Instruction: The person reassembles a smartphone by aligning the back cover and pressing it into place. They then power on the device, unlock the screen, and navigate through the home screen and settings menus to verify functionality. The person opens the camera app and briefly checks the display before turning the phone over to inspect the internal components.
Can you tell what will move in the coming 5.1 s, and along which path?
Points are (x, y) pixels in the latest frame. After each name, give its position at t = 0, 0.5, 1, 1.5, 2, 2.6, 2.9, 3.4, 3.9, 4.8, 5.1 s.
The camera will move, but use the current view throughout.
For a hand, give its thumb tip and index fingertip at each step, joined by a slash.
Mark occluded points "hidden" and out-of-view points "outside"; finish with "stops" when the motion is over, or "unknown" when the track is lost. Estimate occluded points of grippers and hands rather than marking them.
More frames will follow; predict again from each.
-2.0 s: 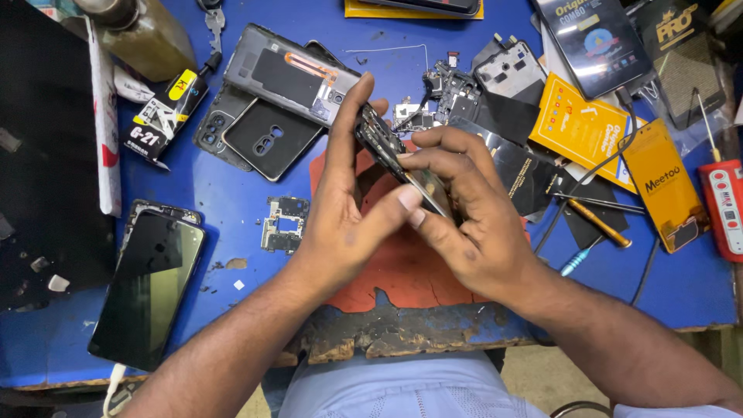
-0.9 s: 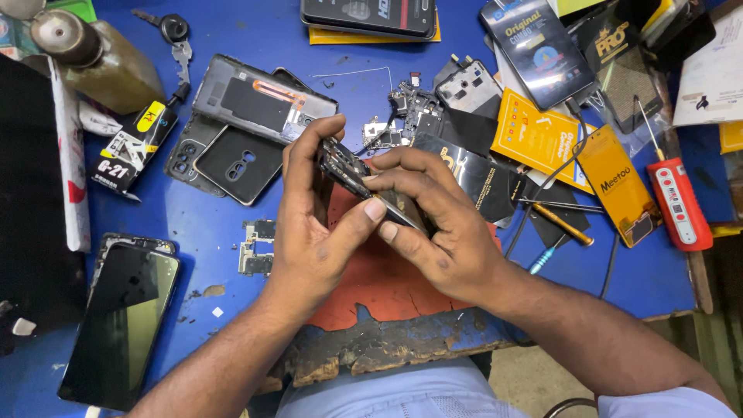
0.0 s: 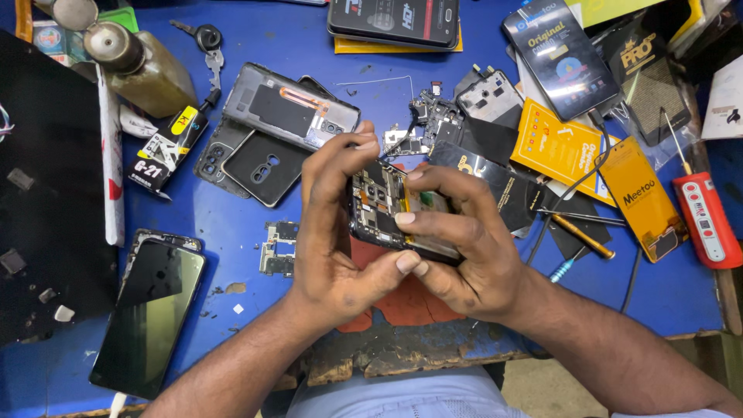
black OnePlus smartphone with open back: (405, 211) (402, 204) (386, 194) (377, 190) (410, 182) (409, 187) (407, 189) (407, 191) (406, 201) (420, 241) (416, 236)
left hand: (415, 254)/(363, 155) (409, 234)/(358, 143) (405, 221)/(353, 139) (398, 219)/(338, 139) (353, 178)/(315, 113) (370, 190)/(359, 126) (376, 193)/(360, 121) (376, 195)/(362, 128) (377, 208)/(370, 152) (368, 253)/(390, 210) (421, 295)/(392, 202)
right hand: (407, 266)/(410, 220) (410, 242)/(409, 202) (413, 236)/(409, 193) (409, 235)/(405, 193) (459, 199)/(431, 147) (461, 194)/(419, 146) (457, 196)/(416, 150) (462, 199)/(431, 156) (467, 211)/(427, 177) (440, 276)/(433, 211) (435, 275)/(431, 211)

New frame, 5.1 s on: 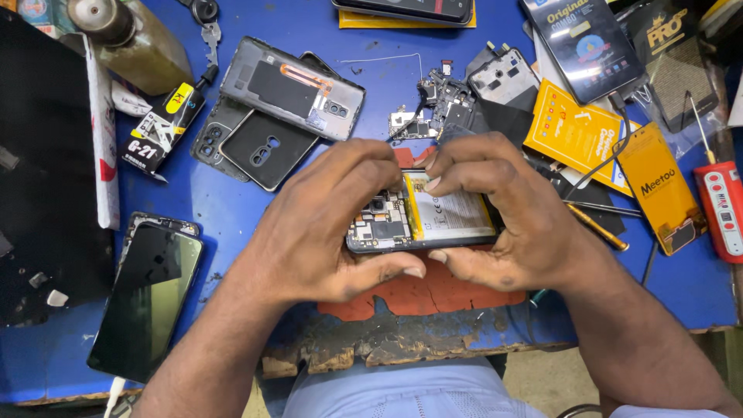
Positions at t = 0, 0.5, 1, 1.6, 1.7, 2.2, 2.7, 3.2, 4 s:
black OnePlus smartphone with open back: (421, 211) (426, 207) (410, 200) stops
dark Meetoo Original Combo pack: (580, 37) (580, 37) (580, 37) (580, 37) (580, 37) (580, 37) (580, 37) (580, 37) (563, 39)
left hand: (425, 273)/(397, 174) (418, 248)/(401, 190) (404, 198)/(383, 199) (402, 205)/(376, 205) (403, 207)/(375, 206) (400, 200)/(375, 204) (387, 180)/(376, 204) (395, 178)/(384, 194) (391, 181)/(374, 204)
right hand: (440, 253)/(439, 185) (441, 245)/(438, 170) (446, 218)/(427, 167) (442, 202)/(431, 165) (440, 195)/(433, 162) (427, 215)/(416, 195) (425, 213)/(414, 191) (605, 31)/(622, 17) (544, 77)/(601, 18)

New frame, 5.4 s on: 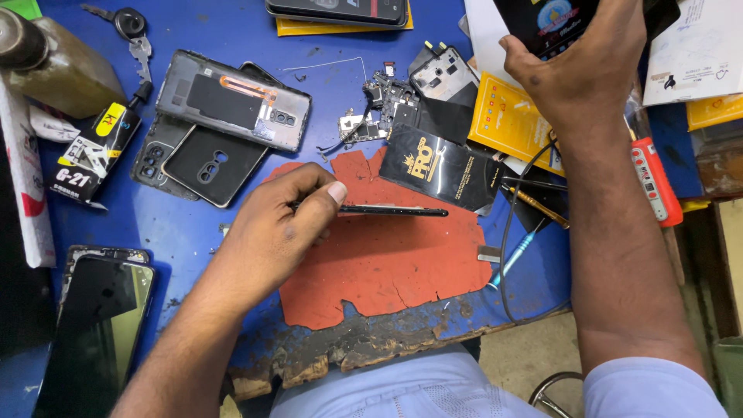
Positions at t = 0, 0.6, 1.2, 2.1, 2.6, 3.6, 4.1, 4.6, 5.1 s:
dark Meetoo Original Combo pack: (550, 7) (545, 10) (544, 12) (540, 15) (536, 17) (527, 25) stops
right hand: (522, 50)/outside (522, 56)/(576, 1) (524, 56)/(577, 0) (529, 58)/(575, 2) (526, 60)/(566, 14) (516, 66)/(554, 20) (517, 66)/(551, 19) (511, 63)/(549, 18) (517, 67)/(547, 23)

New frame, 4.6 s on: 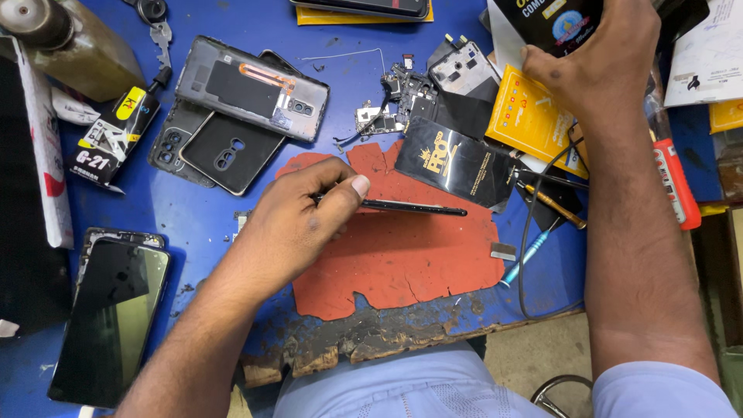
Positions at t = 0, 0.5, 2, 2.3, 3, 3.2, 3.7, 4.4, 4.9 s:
black OnePlus smartphone with open back: (390, 206) (390, 206) (390, 206) (391, 206) (396, 204) (394, 205) (393, 206) (391, 208) (381, 182)
dark Meetoo Original Combo pack: (557, 14) (556, 14) (559, 12) (559, 12) (552, 18) (545, 20) (547, 34) stops
left hand: (361, 183)/(351, 209) (361, 183)/(351, 209) (362, 184)/(352, 208) (362, 183)/(354, 207) (366, 181)/(357, 204) (365, 181)/(354, 206) (362, 183)/(354, 205) (367, 191)/(357, 200) (380, 249)/(332, 128)
right hand: (538, 55)/(582, 7) (543, 58)/(579, 13) (539, 53)/(578, 9) (540, 53)/(580, 5) (545, 56)/(574, 8) (544, 57)/(569, 8) (570, 43)/(594, 17) (407, 243)/(376, 190) (399, 229)/(387, 157)

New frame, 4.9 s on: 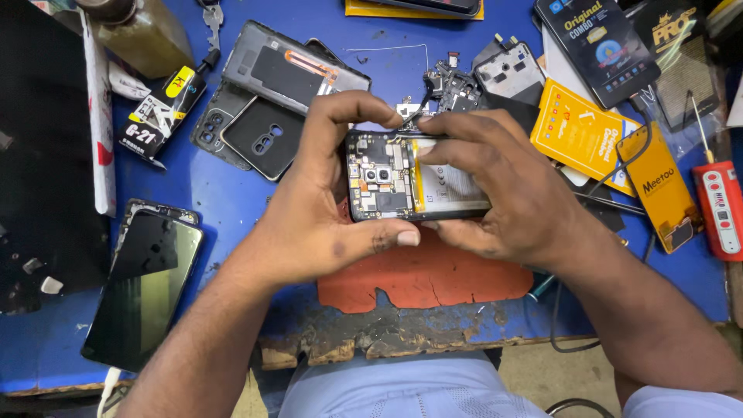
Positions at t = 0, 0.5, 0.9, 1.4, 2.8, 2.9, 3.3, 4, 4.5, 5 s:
black OnePlus smartphone with open back: (420, 176) (429, 167) (435, 169) (436, 168) (432, 167) (432, 167) (432, 167) (429, 167) (498, 114) (504, 111)
left hand: (414, 240)/(379, 120) (417, 234)/(375, 108) (424, 232)/(378, 104) (427, 225)/(380, 103) (424, 218)/(382, 95) (423, 219)/(382, 97) (424, 218)/(382, 95) (423, 215)/(376, 91) (387, 164)/(363, 72) (382, 157)/(365, 80)
right hand: (430, 225)/(429, 152) (428, 220)/(436, 146) (432, 221)/(431, 152) (429, 229)/(435, 147) (428, 229)/(432, 150) (430, 228)/(432, 149) (431, 227)/(431, 151) (432, 225)/(431, 153) (585, 110)/(460, 95) (599, 108)/(470, 102)

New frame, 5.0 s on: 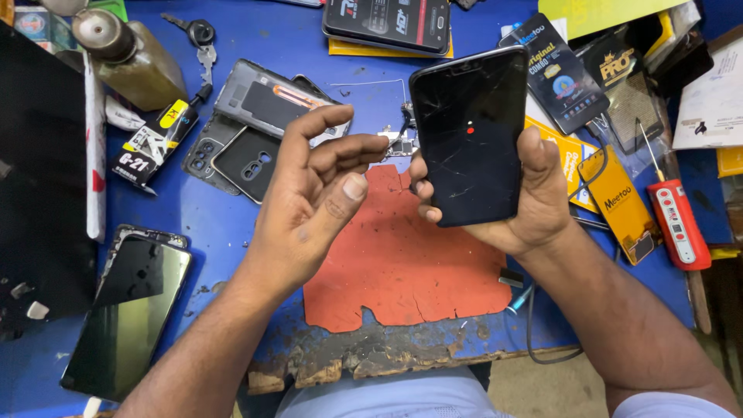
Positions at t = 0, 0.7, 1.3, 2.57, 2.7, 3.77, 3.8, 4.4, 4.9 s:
black OnePlus smartphone with open back: (469, 137) (459, 148) (441, 158) (436, 162) stops
left hand: (360, 179)/(345, 113) (363, 178)/(353, 125) (371, 180)/(368, 111) stops
right hand: (547, 132)/(440, 129) (525, 141)/(423, 142) (506, 147)/(404, 147) (495, 150)/(398, 152) (495, 148)/(399, 153) (494, 151)/(397, 148) stops

